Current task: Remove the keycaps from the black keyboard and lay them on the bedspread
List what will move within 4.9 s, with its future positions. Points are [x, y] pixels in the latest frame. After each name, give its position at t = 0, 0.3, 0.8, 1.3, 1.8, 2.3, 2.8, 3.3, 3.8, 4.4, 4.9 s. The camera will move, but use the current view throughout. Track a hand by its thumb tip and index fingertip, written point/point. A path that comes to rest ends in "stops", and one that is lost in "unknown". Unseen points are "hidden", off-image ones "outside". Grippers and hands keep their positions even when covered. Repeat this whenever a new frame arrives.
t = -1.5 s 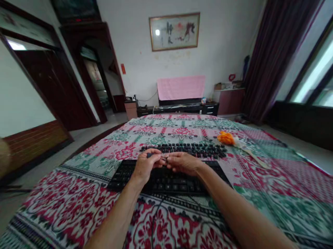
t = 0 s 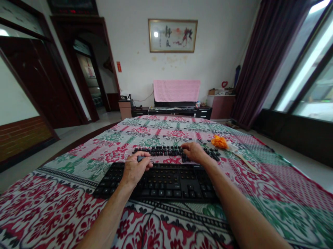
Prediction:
black keyboard: [160, 182] [160, 182] [160, 182] [160, 182] [160, 182] [161, 181] [170, 186] stops
keycap puller: [142, 158] [142, 158] [142, 159] [142, 159] [139, 158] [121, 160] [129, 159] [134, 159] stops
left hand: [150, 158]/[149, 156] [151, 158]/[150, 157] [150, 158]/[150, 157] [151, 158]/[150, 157] [149, 156]/[148, 154] [129, 157]/[128, 157] [136, 157]/[135, 157] [141, 158]/[141, 157] stops
right hand: [186, 150]/[181, 151] [188, 149]/[183, 148] [185, 152]/[180, 151] [181, 158]/[177, 157] [181, 157]/[178, 156] [161, 166]/[162, 167] [181, 156]/[178, 157] [179, 159]/[178, 155] [180, 158]/[178, 157] [181, 159]/[179, 158] [181, 156]/[179, 153]

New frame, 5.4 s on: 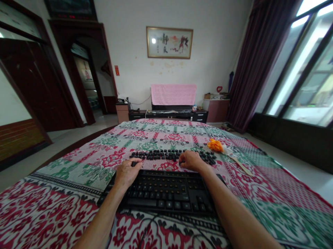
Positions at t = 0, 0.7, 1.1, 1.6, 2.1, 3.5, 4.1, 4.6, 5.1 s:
keycap puller: [134, 164] [134, 164] [135, 164] [135, 163] [135, 164] [140, 175] [143, 176] [148, 173] [147, 170]
left hand: [141, 163]/[141, 162] [141, 163]/[140, 162] [141, 163]/[141, 162] [141, 163]/[141, 162] [141, 163]/[141, 161] [147, 184]/[150, 182] [149, 187]/[153, 183] [153, 179]/[153, 184] [155, 176]/[152, 180]
right hand: [182, 165]/[180, 162] [180, 158]/[179, 157] [177, 159]/[175, 161] [177, 162]/[175, 159] [176, 160]/[174, 159] [163, 175]/[162, 174] stops

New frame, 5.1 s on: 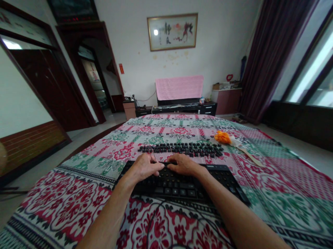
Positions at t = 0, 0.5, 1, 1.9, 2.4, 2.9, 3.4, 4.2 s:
keycap puller: [153, 161] [151, 160] [156, 163] [156, 163] [150, 162] [148, 159] [149, 157] [146, 153]
black keycap: hidden hidden hidden hidden hidden [155, 168] [160, 164] [178, 156]
left hand: [162, 166]/[158, 171] [158, 161]/[155, 167] [161, 165]/[159, 170] [160, 166]/[159, 169] [156, 165]/[155, 168] [157, 160]/[155, 162] [158, 154]/[157, 157] [154, 149]/[153, 151]
right hand: [169, 166]/[168, 165] [170, 166]/[167, 166] [169, 166]/[168, 166] [170, 166]/[167, 165] [170, 167]/[169, 167] [169, 167]/[163, 162] [164, 168]/[163, 168] [180, 157]/[178, 155]

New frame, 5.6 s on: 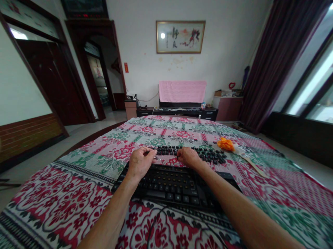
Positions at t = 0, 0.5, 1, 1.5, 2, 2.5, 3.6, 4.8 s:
keycap puller: [147, 154] [147, 160] [153, 164] [148, 167] [154, 169] [146, 162] [149, 157] [141, 155]
black keycap: hidden hidden hidden hidden hidden [156, 175] [160, 164] [172, 155]
left hand: [156, 151]/[155, 153] [156, 164]/[153, 165] [159, 167]/[156, 172] [154, 170]/[154, 168] [158, 171]/[157, 171] [153, 162]/[151, 162] [158, 155]/[156, 156] [150, 152]/[149, 154]
right hand: [180, 158]/[178, 157] [173, 161]/[172, 163] [168, 164]/[167, 165] [167, 164]/[168, 165] [168, 165]/[167, 165] [168, 167]/[164, 166] [164, 167]/[159, 165] [175, 157]/[175, 157]

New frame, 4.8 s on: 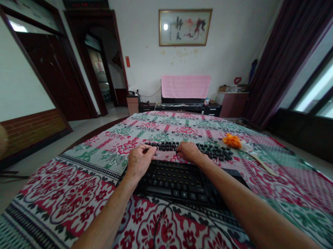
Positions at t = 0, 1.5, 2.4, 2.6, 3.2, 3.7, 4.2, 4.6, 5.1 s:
black keycap: hidden hidden [154, 167] [155, 167] [159, 162] [162, 157] [178, 144] [173, 156] [173, 151]
right hand: [180, 153]/[180, 153] [168, 160]/[168, 160] [168, 160]/[167, 162] [168, 161]/[164, 160] [163, 164]/[161, 163] [166, 161]/[163, 158] [180, 145]/[176, 144] [176, 157]/[173, 159] [176, 152]/[174, 151]

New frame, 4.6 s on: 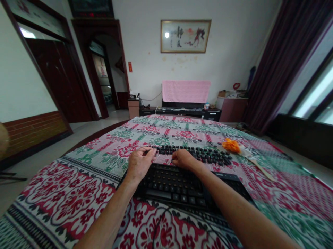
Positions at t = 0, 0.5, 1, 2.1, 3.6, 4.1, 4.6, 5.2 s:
keycap puller: [146, 153] [144, 152] [144, 152] [148, 164] [151, 157] [153, 157] [147, 155] [147, 155]
black keycap: hidden hidden hidden hidden [161, 164] [163, 161] [175, 153] [171, 156]
left hand: [155, 149]/[154, 150] [153, 148]/[153, 150] [153, 148]/[152, 150] [152, 167]/[151, 170] [160, 154]/[158, 154] [162, 154]/[162, 154] [156, 151]/[155, 151] [156, 151]/[155, 151]
right hand: [175, 161]/[173, 162] [176, 156]/[173, 155] [177, 156]/[175, 155] [160, 167]/[162, 167] [164, 166]/[163, 167] [166, 163]/[163, 161] [176, 154]/[175, 154] [173, 159]/[170, 161]

